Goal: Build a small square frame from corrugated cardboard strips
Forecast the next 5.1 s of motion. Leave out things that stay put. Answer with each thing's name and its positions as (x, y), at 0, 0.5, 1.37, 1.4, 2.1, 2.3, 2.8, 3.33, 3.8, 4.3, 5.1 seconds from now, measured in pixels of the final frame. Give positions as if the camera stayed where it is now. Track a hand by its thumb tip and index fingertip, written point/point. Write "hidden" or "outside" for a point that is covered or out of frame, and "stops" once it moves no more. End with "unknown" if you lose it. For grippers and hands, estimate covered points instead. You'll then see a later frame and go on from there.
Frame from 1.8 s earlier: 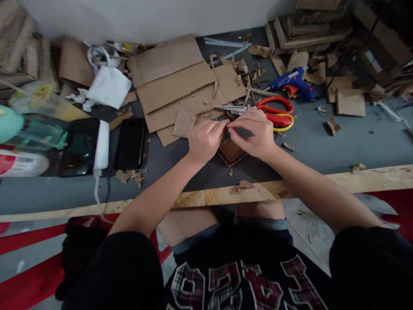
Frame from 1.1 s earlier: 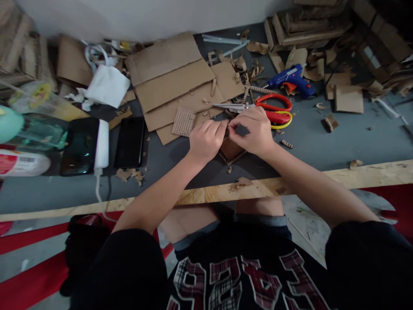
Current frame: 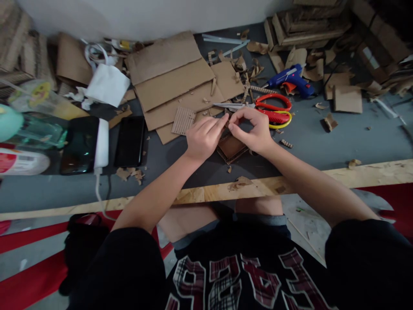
thin corrugated cardboard strip: (227, 117) (225, 118) (211, 110) (211, 110) (225, 118) (226, 118) (219, 107) stops
red utility knife: (272, 116) (272, 116) (263, 113) (263, 113) (248, 125) (250, 121) (263, 103) (258, 110) (250, 119) stops
left hand: (222, 127)/(227, 116) (224, 118)/(222, 123) (221, 113)/(219, 113) (221, 113)/(219, 113) (227, 117)/(229, 121) (224, 115)/(227, 123) (217, 105)/(220, 109) (214, 105)/(218, 110) (215, 108)/(217, 109) (217, 108)/(218, 110) (216, 109)/(218, 113)
right hand: (229, 126)/(231, 126) (232, 119)/(228, 117) (246, 113)/(250, 109) (247, 112)/(251, 109) (234, 123)/(230, 117) (236, 118)/(231, 112) (250, 102)/(246, 94) (239, 112)/(240, 97) (232, 123)/(233, 108) (233, 121)/(236, 116) (232, 121)/(238, 115)

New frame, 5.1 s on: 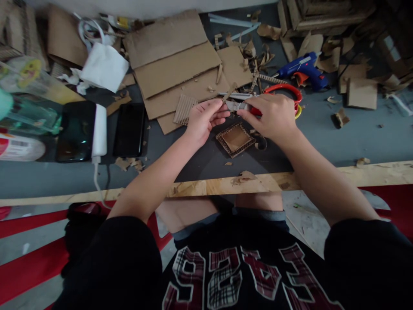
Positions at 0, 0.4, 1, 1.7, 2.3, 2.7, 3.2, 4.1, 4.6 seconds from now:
thin corrugated cardboard strip: (225, 98) (225, 98) (225, 98) (226, 96) (227, 99) (228, 100) (226, 99) (233, 103) (231, 101)
red utility knife: (256, 110) (256, 110) (256, 111) (256, 112) (253, 112) (260, 102) (256, 113) (260, 104) (268, 107)
left hand: (222, 98)/(223, 103) (222, 97)/(224, 103) (223, 97)/(223, 103) (228, 100)/(225, 103) (225, 103)/(224, 105) (228, 104)/(225, 109) (226, 100)/(223, 105) (231, 111)/(228, 110) (230, 108)/(225, 109)
right hand: (239, 112)/(244, 106) (239, 112)/(244, 106) (237, 112)/(244, 107) (238, 113)/(245, 109) (238, 111)/(248, 114) (249, 100)/(254, 107) (238, 112)/(248, 114) (242, 103)/(251, 108) (245, 104)/(241, 96)

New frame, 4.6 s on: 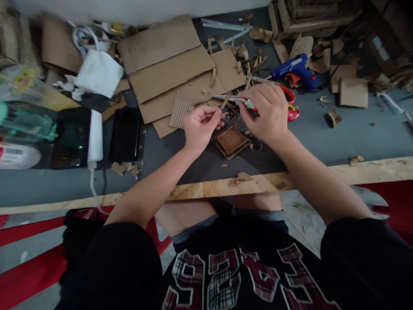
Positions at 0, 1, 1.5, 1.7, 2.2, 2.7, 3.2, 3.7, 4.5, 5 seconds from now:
thin corrugated cardboard strip: (225, 103) (231, 113) (231, 114) (232, 115) (235, 115) (240, 119) (235, 111) (231, 110) (227, 110) (228, 112)
red utility knife: (261, 108) (276, 112) stops
left hand: (224, 110)/(220, 111) (229, 119)/(229, 117) (231, 119)/(229, 115) (231, 120)/(231, 117) (233, 120)/(231, 118) (237, 122)/(234, 122) (229, 116)/(230, 112) (229, 117)/(229, 108) (230, 119)/(226, 112) (228, 115)/(225, 105)
right hand: (239, 106)/(235, 98) (232, 117)/(232, 119) (233, 119)/(232, 119) (234, 120)/(234, 121) (240, 110)/(245, 116) (251, 101)/(250, 118) (256, 88)/(256, 79) (233, 114)/(229, 108) (225, 124)/(229, 112) (226, 125)/(228, 104)

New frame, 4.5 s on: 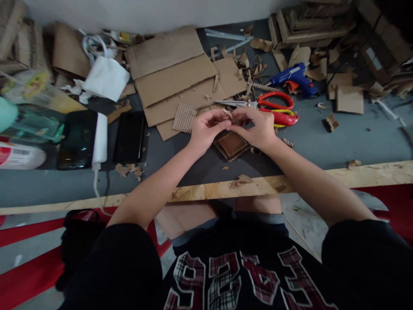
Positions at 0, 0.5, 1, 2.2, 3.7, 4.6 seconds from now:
red utility knife: (277, 118) (277, 118) (266, 111) (255, 112) (280, 117) (280, 117)
left hand: (232, 124)/(227, 116) (230, 119)/(226, 110) (226, 117)/(222, 101) (223, 111)/(220, 112) (229, 120)/(226, 119) (229, 121)/(235, 115)
right hand: (227, 127)/(230, 117) (227, 129)/(230, 109) (246, 114)/(258, 109) (244, 117)/(243, 110) (238, 116)/(235, 107) (240, 115)/(239, 120)

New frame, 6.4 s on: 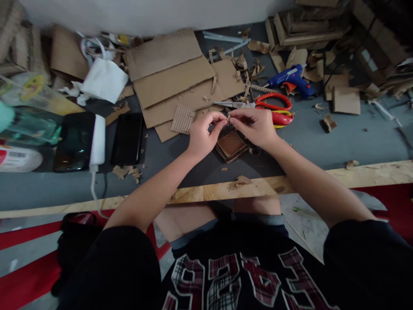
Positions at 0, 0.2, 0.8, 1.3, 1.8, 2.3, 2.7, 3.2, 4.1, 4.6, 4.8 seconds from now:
thin corrugated cardboard strip: (228, 116) (228, 116) (229, 118) (230, 118) (230, 119) (216, 111) (214, 107) (208, 104) (210, 108) stops
red utility knife: (276, 118) (276, 118) (276, 118) (276, 118) (276, 118) (258, 110) (261, 105) (249, 111) (243, 116) stops
left hand: (226, 121)/(225, 121) (226, 121)/(225, 118) (226, 123)/(229, 118) (226, 123)/(228, 120) (227, 123)/(228, 122) (220, 110)/(219, 114) (215, 108)/(216, 110) (206, 105)/(212, 110) (209, 106)/(208, 116) stops
right hand: (230, 121)/(226, 117) (231, 121)/(225, 119) (233, 120)/(230, 118) (234, 120)/(230, 120) (234, 120)/(230, 120) (243, 109)/(247, 103) (248, 109)/(261, 107) (236, 115)/(238, 106) (239, 118)/(231, 109) stops

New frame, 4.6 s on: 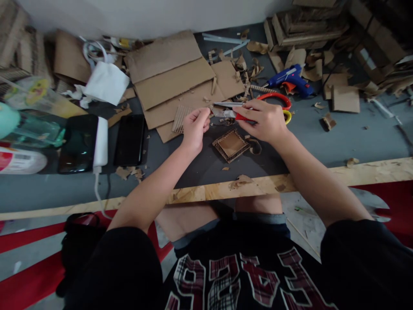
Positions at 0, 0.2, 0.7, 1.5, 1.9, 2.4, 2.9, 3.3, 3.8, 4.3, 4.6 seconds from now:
thin corrugated cardboard strip: (210, 108) (210, 108) (212, 107) (222, 116) (225, 120) hidden hidden hidden (224, 119) (229, 114) (230, 116)
red utility knife: (243, 116) (243, 116) (244, 115) (259, 95) (239, 121) (261, 102) (296, 111) (330, 119) stops
small square cardboard frame: (230, 146) (230, 146) (230, 146) (230, 146) (230, 146) (230, 146) (242, 146) stops
left hand: (210, 109)/(210, 115) (209, 109)/(211, 116) (213, 108)/(214, 113) (225, 116)/(223, 120) (226, 123)/(226, 124) (226, 122)/(221, 127) (232, 136)/(233, 136) (231, 130)/(233, 129) (228, 120)/(227, 123) (228, 119)/(230, 116) (227, 120)/(229, 116)
right hand: (239, 119)/(231, 109) (239, 118)/(231, 109) (240, 118)/(232, 108) (251, 98)/(250, 85) (229, 125)/(225, 113) (254, 105)/(258, 100) unknown

